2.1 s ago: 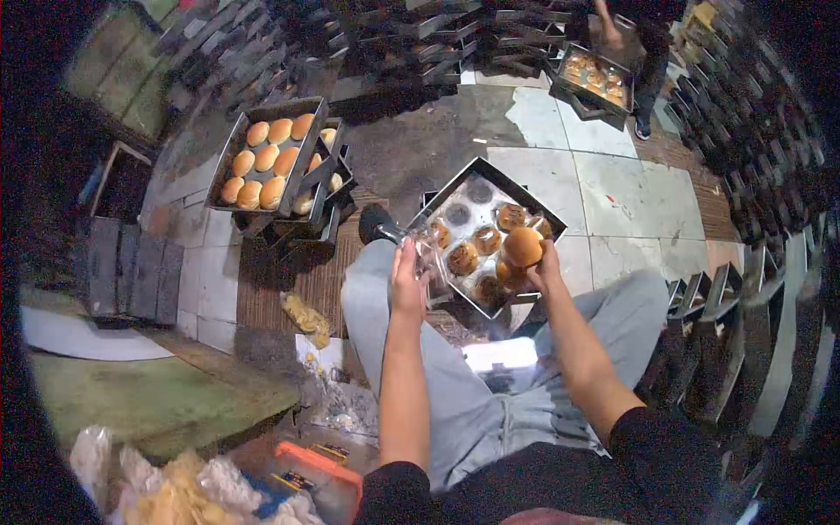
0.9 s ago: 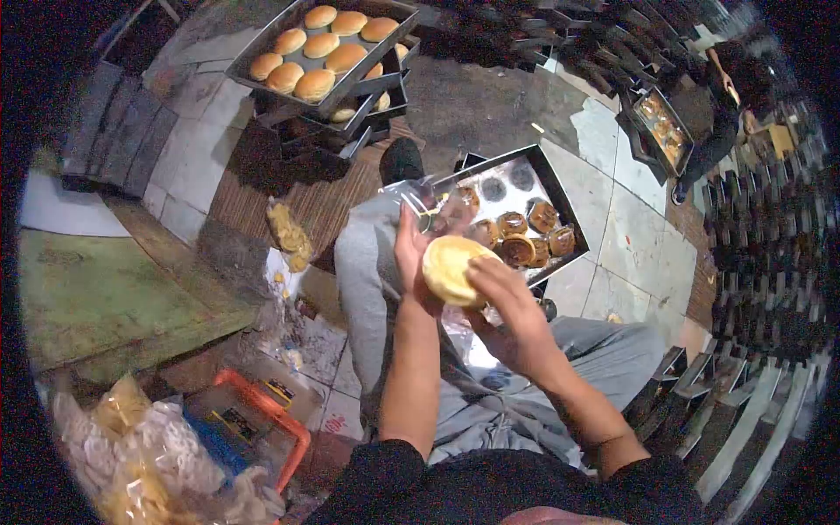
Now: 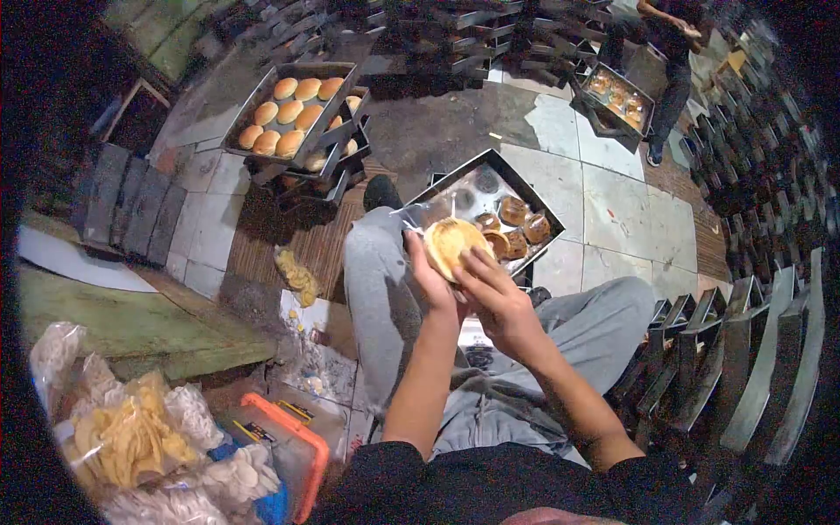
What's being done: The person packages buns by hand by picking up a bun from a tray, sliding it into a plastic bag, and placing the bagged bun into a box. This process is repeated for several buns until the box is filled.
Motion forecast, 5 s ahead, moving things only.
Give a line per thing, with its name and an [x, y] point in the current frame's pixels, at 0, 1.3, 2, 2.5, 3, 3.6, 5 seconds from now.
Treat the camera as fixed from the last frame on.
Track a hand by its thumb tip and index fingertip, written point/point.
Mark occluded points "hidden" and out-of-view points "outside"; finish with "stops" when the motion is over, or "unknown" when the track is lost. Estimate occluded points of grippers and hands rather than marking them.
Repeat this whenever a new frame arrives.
round bun: [454, 248] [403, 287] [396, 263] [423, 282] [465, 204] stops
clear plastic bun bag: [440, 231] [403, 287] [394, 267] [423, 282] [465, 204] stops
clear plastic bun bag: hidden hidden hidden hidden hidden [484, 328] [385, 171]
left hand: [408, 235]/[451, 219] [372, 295]/[361, 279] [337, 253]/[328, 267] [402, 297]/[411, 272] [348, 395]/[340, 388] [467, 338]/[459, 324] [371, 184]/[375, 181]
right hand: [471, 295]/[460, 269] [421, 269]/[418, 263] [413, 229]/[416, 238] [439, 245]/[428, 243] [488, 225]/[498, 217] [481, 348]/[481, 332] [503, 232]/[501, 223]

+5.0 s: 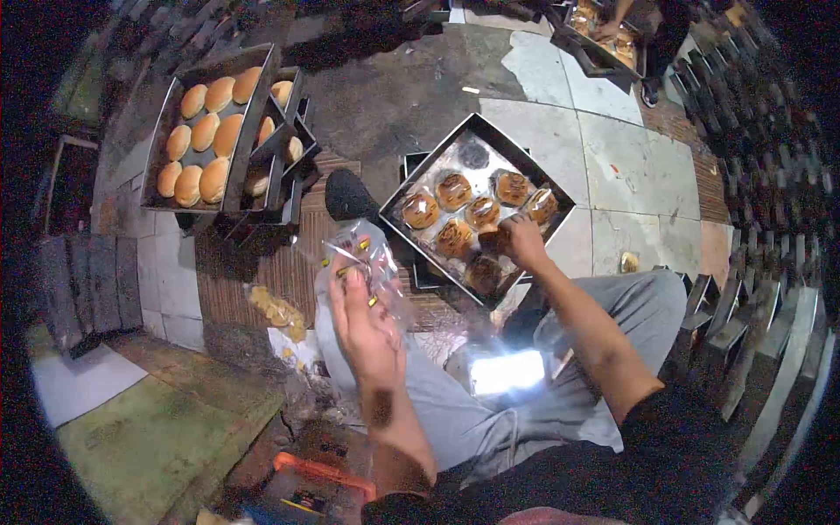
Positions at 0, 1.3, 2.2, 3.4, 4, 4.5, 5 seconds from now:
square metal baking tray: [476, 210] [476, 210] [476, 210] [476, 210] [478, 208] [713, 72] hidden
round bun: [453, 190] [453, 190] [453, 190] [453, 190] [453, 190] outside hidden
clear plastic bun bag: [453, 190] [453, 190] [453, 190] [453, 190] [453, 190] outside hidden
round bun: [495, 240] [454, 314] [421, 493] [472, 266] [484, 150] hidden hidden
clear plastic bun bag: [364, 269] [443, 320] [422, 498] [473, 267] [484, 150] hidden hidden
left hand: [343, 275]/[345, 250] [426, 299]/[442, 276] [382, 453]/[368, 455] [472, 330]/[456, 296] [484, 333]/[469, 306] [483, 337]/[470, 323] [524, 373]/[511, 348]
right hand: [512, 230]/[508, 219] [468, 383]/[464, 360] [467, 463]/[458, 468] [480, 237]/[463, 244] [496, 298]/[490, 298] [720, 302]/[718, 308] unknown

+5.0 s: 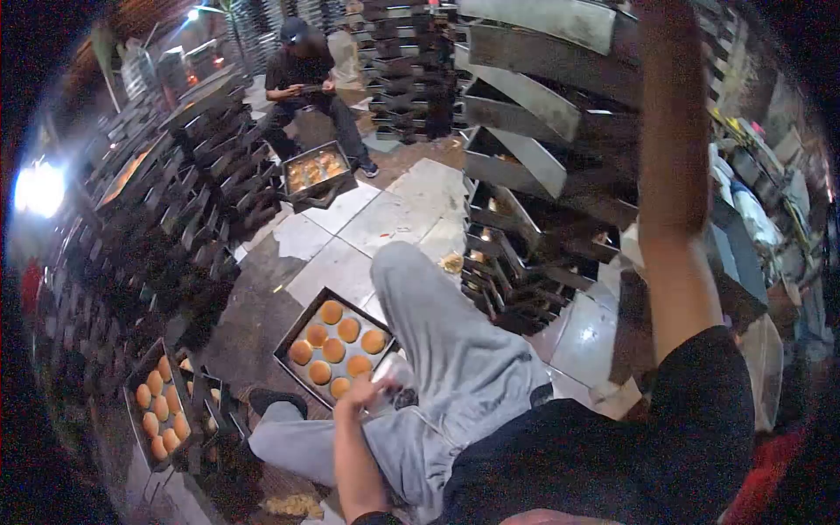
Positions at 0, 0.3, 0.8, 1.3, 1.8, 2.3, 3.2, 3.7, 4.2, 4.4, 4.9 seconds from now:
round bun: [320, 371] [320, 371] [320, 371] [320, 371] [320, 371] [320, 371] [319, 377] [285, 387] [287, 374] [282, 392] [301, 430]
clear plastic bun bag: hidden hidden hidden hidden [383, 395] [302, 369] [273, 421] [271, 392] [302, 375] [295, 394] [311, 432]
left hand: [392, 383]/[382, 382] [408, 389]/[391, 371] [385, 401]/[384, 402] [393, 407]/[385, 404] [360, 384]/[354, 378] [269, 345]/[258, 347] [220, 400]/[224, 394] [236, 393]/[246, 369] [259, 393]/[269, 369] [251, 409]/[258, 383] [271, 437]/[262, 438]

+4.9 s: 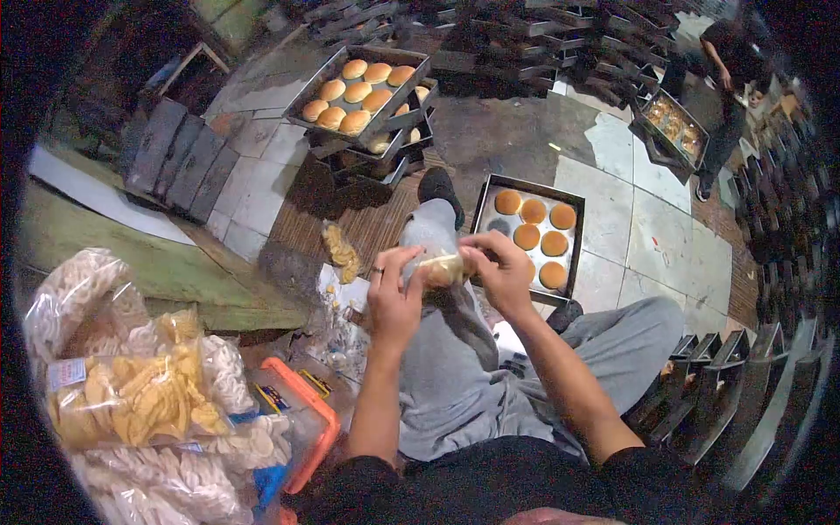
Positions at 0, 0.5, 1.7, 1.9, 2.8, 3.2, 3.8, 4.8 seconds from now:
round bun: [440, 269] [459, 275] [497, 222] stops
clear plastic bun bag: [440, 269] [457, 280] [497, 222] stops
round bun: [492, 261] [492, 261] [492, 261] [492, 261] [492, 261] [492, 261] [488, 263] [502, 238]
clear plastic bun bag: hidden hidden hidden hidden [520, 313] [522, 251] [409, 219] [492, 233]
left hand: [420, 265]/[413, 254] [412, 235]/[403, 238] [504, 272]/[493, 269] [514, 269]/[505, 251] [521, 312]/[530, 294] [534, 262]/[532, 237] [402, 170]/[406, 173] [490, 233]/[514, 226]
right hand: [468, 255]/[467, 248] [482, 226]/[483, 228] [517, 239]/[527, 245] [515, 287]/[522, 290] [565, 330]/[567, 313] [503, 294]/[515, 250] [481, 255]/[487, 251] [517, 308]/[521, 283]

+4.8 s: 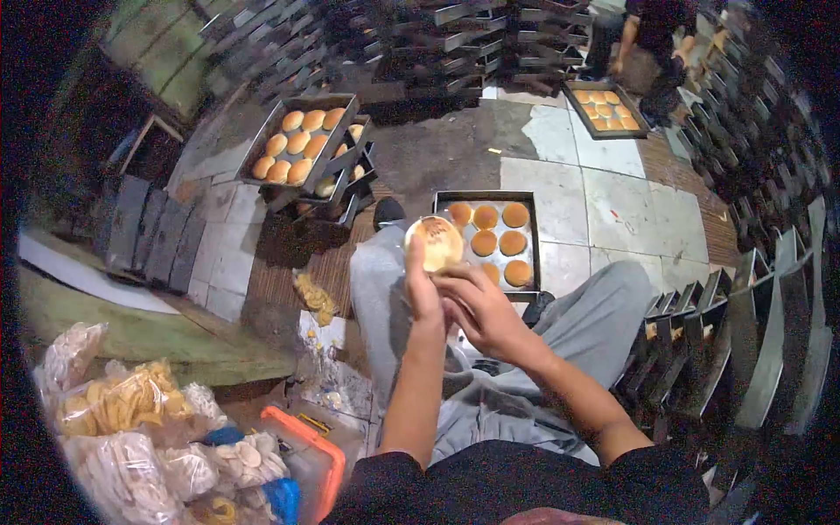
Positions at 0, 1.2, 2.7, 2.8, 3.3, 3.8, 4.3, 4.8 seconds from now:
round bun: [434, 244] [419, 298] [453, 270] stops
clear plastic bun bag: [434, 244] [428, 306] [453, 270] stops
round bun: [488, 273] [488, 273] [488, 273] [488, 273] [488, 273] [488, 273] [486, 278] [458, 234]
clear plastic bun bag: hidden hidden hidden [474, 326] [480, 307] [438, 226] [376, 205] [383, 217]
left hand: [413, 240]/[439, 230] [354, 266]/[347, 271] [463, 310]/[453, 309] [470, 321]/[463, 317] [474, 308]/[474, 294] [426, 223]/[417, 217] [357, 202]/[366, 205] [366, 213]/[378, 207]
right hand: [449, 302]/[447, 277] [409, 245]/[414, 244] [481, 343]/[482, 334] [479, 350]/[477, 337] [503, 312]/[496, 292] [418, 275]/[428, 237] [487, 267]/[498, 269] [475, 238]/[456, 228]

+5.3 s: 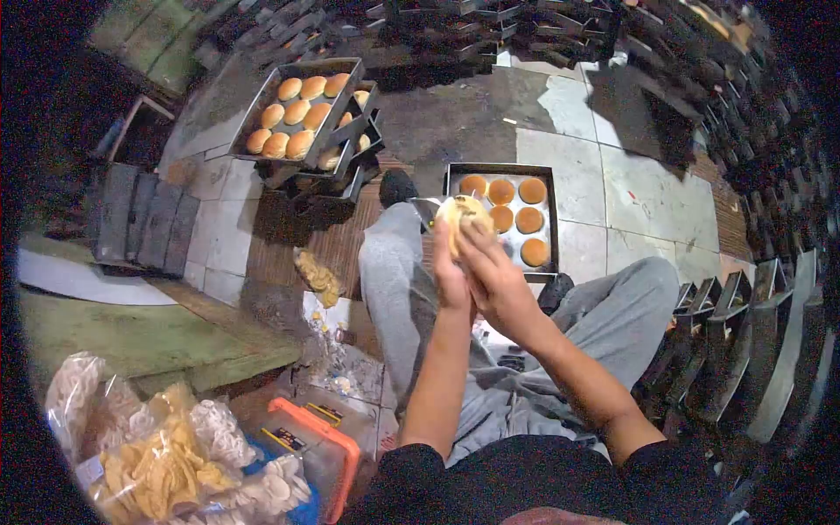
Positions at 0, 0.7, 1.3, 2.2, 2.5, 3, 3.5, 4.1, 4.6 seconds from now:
round bun: [462, 223] [421, 290] [448, 309] [416, 277] [412, 294] [480, 258] [509, 247] stops
clear plastic bun bag: [453, 218] [422, 290] [449, 307] [417, 282] [413, 298] [480, 258] [509, 247] stops
clear plastic bun bag: hidden hidden hidden hidden hidden hidden hidden [512, 328] [533, 264]
left hand: [423, 222]/[454, 207] [401, 311]/[410, 304] [399, 321]/[397, 316] [371, 256]/[362, 266] [381, 305]/[376, 317] [475, 277]/[466, 240] [471, 258]/[467, 246] [507, 338]/[504, 322] [536, 290]/[538, 244]
right hand: [466, 277]/[459, 249] [452, 295]/[448, 287] [477, 317]/[484, 302] [441, 231]/[443, 232] [448, 273]/[448, 283] [481, 246]/[481, 244] [511, 272]/[520, 270] [535, 343]/[532, 331] [513, 308]/[521, 249]

